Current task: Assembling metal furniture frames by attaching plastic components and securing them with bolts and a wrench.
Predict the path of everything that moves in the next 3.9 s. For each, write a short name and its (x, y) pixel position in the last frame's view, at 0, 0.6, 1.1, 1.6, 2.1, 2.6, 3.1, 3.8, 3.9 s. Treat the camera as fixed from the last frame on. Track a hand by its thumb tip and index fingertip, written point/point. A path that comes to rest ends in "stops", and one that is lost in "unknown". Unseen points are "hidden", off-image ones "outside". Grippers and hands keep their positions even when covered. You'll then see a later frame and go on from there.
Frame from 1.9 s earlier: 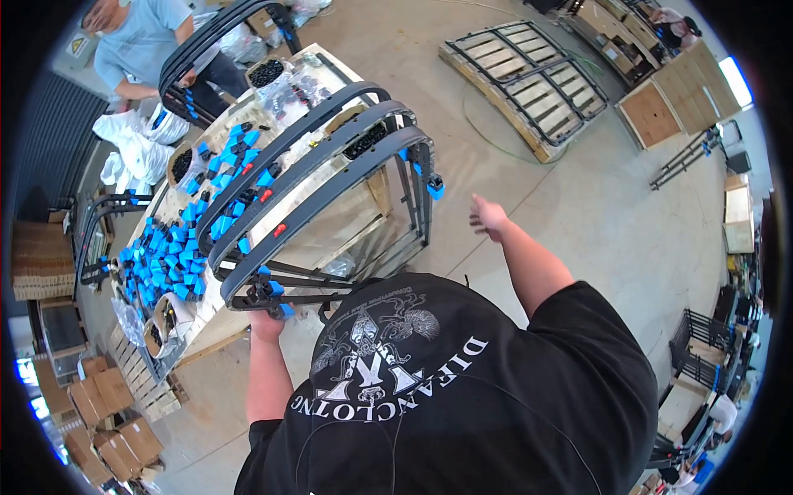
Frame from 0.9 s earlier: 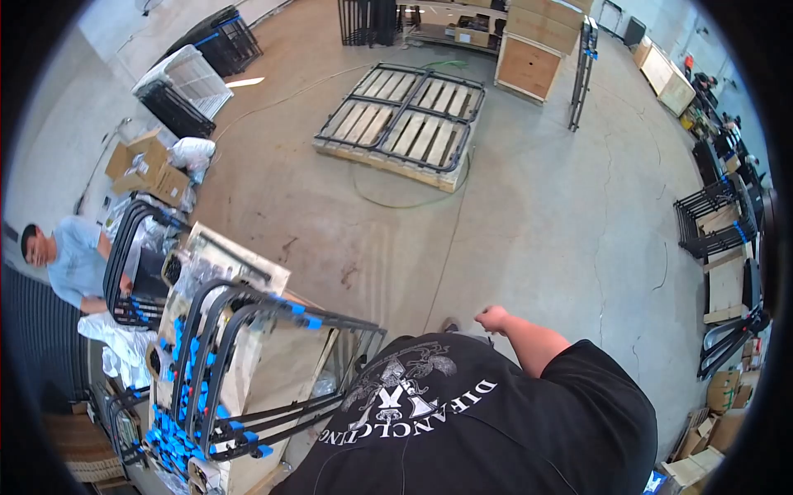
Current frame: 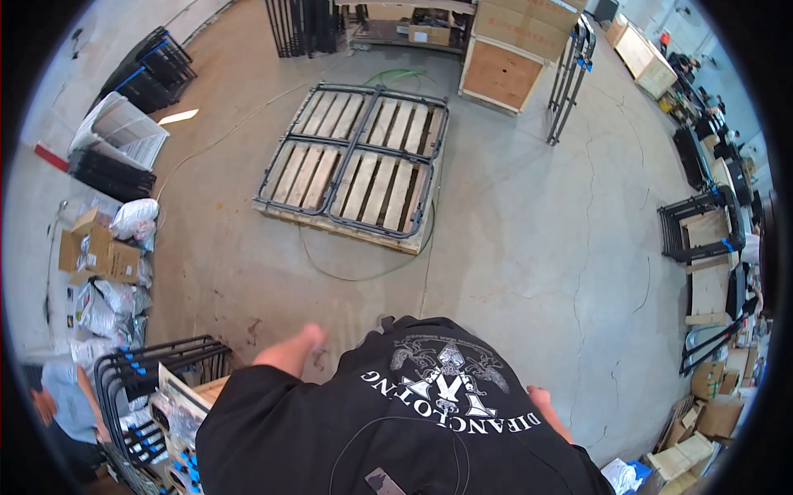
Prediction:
black metal tube frame: (367, 228) (367, 228) (367, 228) (377, 221) (398, 66) (474, 75) (440, 38) (531, 482) outside
left hand: (327, 338)/(319, 338) (355, 227)/(356, 232) (368, 231)/(369, 237) (367, 212)/(370, 215) (381, 50)/(380, 57) (488, 83)/(482, 84) (444, 28)/(439, 33) (558, 475)/(546, 484) outside
right hand: (527, 387)/(529, 389) (517, 271)/(517, 276) (535, 411)/(537, 412) (530, 339)/(529, 341) (500, 274)/(499, 280) (557, 242)/(558, 246) (564, 227)/(566, 234) (434, 254)/(435, 253) (432, 309)/(432, 303)

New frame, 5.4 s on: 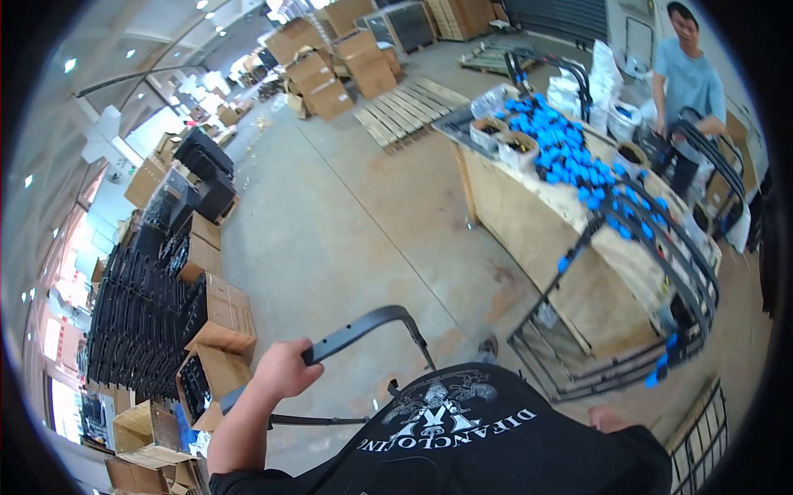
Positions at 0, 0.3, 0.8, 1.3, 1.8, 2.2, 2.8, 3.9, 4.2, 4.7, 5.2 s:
black metal tube frame: (322, 348) (353, 261) (418, 187) (468, 130) (494, 118) (502, 124) (491, 119) (489, 118) (493, 119) (493, 115) (501, 114)
small black bolt: hidden hidden hidden hidden hidden hidden hidden hidden hidden (505, 139) (505, 193)
left hand: (318, 369)/(308, 359) (351, 265)/(344, 259) (407, 172)/(407, 169) (453, 117)/(458, 113) (477, 102)/(482, 91) (472, 104)/(471, 99) (462, 94)/(467, 94) (461, 96)/(466, 95) (462, 98)/(467, 96) (463, 94)/(469, 83) (484, 136)/(485, 136)
right hand: (594, 426)/(591, 423) (508, 283)/(512, 276) (461, 179)/(473, 180) (486, 135)/(497, 146) (526, 121)/(532, 137) (530, 122)/(536, 135) (498, 149)/(502, 148) (522, 157)/(526, 158) (525, 153)/(526, 151) (507, 133)/(506, 133) (505, 193)/(503, 193)

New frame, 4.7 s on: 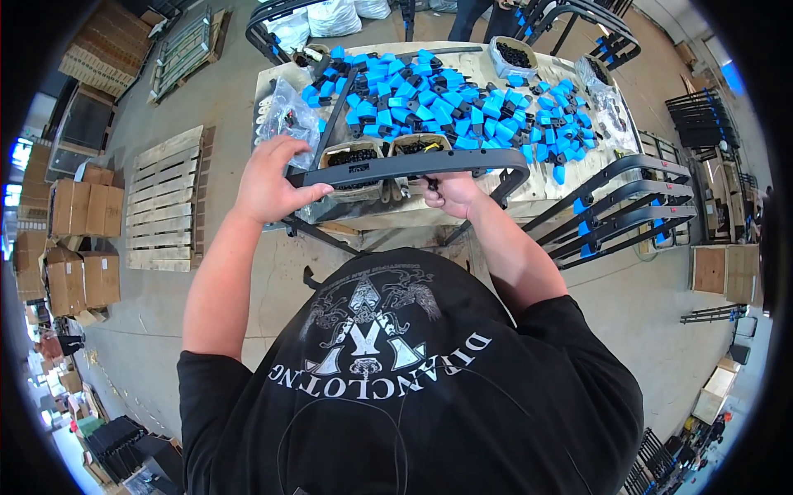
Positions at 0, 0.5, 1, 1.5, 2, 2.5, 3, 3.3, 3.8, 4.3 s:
black metal tube frame: (392, 167) (404, 156) stops
small black bolt: (431, 184) (486, 246) (508, 302) (504, 303) (463, 239) hidden hidden hidden hidden hidden
left hand: (324, 186)/(306, 151) (363, 191)/(356, 185) (358, 173)/(359, 164) (362, 175)/(358, 173) (396, 199)/(393, 203) (430, 227)/(429, 218) (452, 231)/(446, 225) (452, 230)/(447, 226) (450, 232)/(446, 228) (451, 223)/(444, 220)
right hand: (424, 171)/(419, 172) (489, 248)/(479, 245) (507, 308)/(502, 297) (504, 306)/(498, 301) (463, 234)/(457, 241) (439, 209)/(432, 230) (441, 188)/(422, 217) (449, 186)/(424, 209) (456, 188)/(437, 217) (462, 228)/(453, 228)

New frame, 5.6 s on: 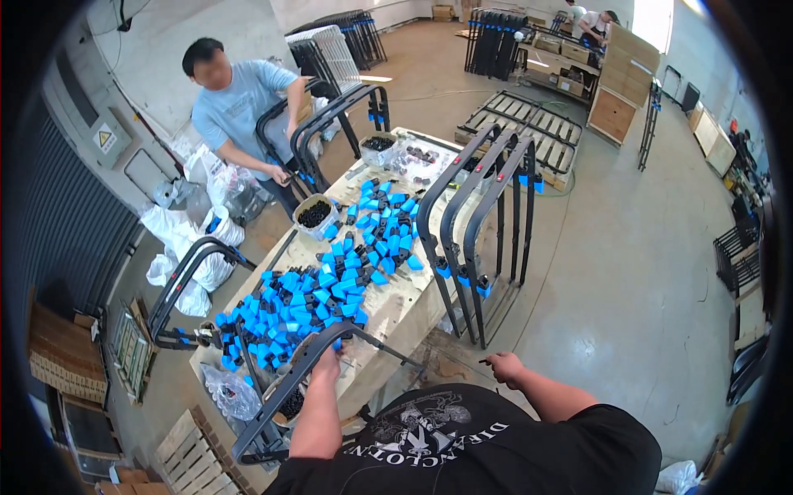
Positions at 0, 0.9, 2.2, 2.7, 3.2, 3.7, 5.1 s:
blue and black plastic foot: hidden (401, 368) (399, 359) (395, 356) (387, 355) hidden hidden
small black bolt: (483, 361) (410, 343) (388, 343) (387, 344) hidden hidden hidden
left hand: (335, 338)/(333, 336) (398, 358)/(400, 354) (392, 353)/(393, 347) (388, 355)/(390, 352) (386, 362)/(387, 362) (410, 356)/(397, 345) (365, 352)/(378, 359)
right hand: (488, 359)/(486, 365) (416, 338)/(416, 344) (388, 337)/(389, 338) (383, 339)/(391, 345) (385, 334)/(393, 350) (383, 325)/(381, 359) (386, 348)/(391, 343)

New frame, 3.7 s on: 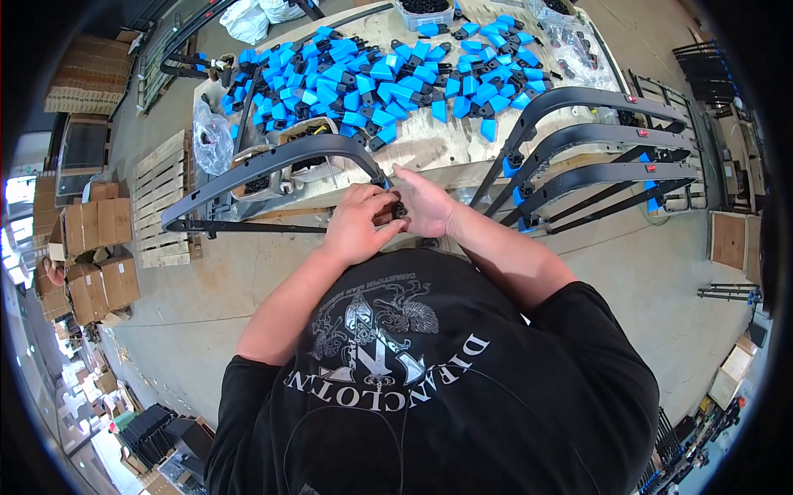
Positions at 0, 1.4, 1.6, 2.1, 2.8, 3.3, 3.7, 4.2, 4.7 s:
left hand: (396, 223)/(394, 200) (363, 173)/(370, 188) (365, 175)/(372, 189) (367, 174)/(373, 188) (381, 189)/(380, 182) (381, 180)/(369, 175) (382, 178)/(383, 188) (382, 174)/(385, 182) (381, 174)/(385, 188)
right hand: (398, 165)/(368, 199) (383, 188)/(394, 186) (384, 188)/(393, 186) (386, 188)/(397, 187) (391, 185)/(398, 182) stops

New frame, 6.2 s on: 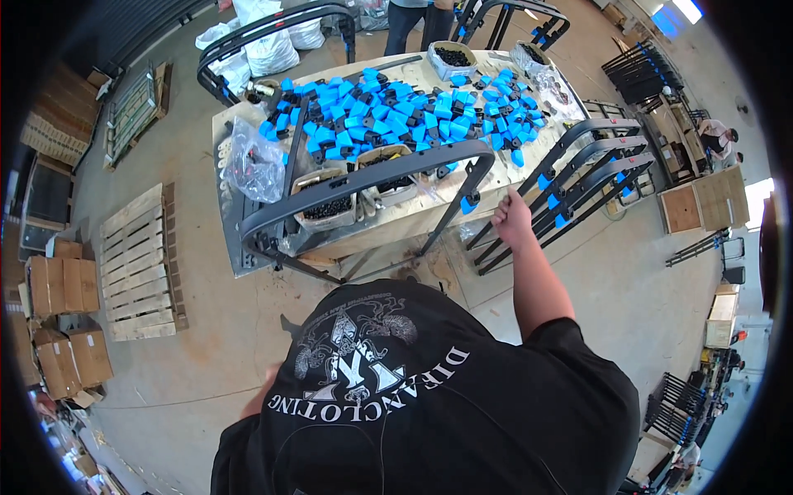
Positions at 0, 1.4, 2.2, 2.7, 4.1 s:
blue and black plastic foot: hidden (441, 258) (291, 279) (302, 286) hidden
left hand: (286, 354)/(287, 349) (261, 320)/(264, 321) (283, 300)/(276, 280) (269, 283)/(270, 278) (285, 286)/(286, 274)
right hand: (511, 192)/(507, 202) (449, 233)/(439, 254) (289, 263)/(273, 274) (295, 277)/(292, 277) (310, 257)/(298, 267)

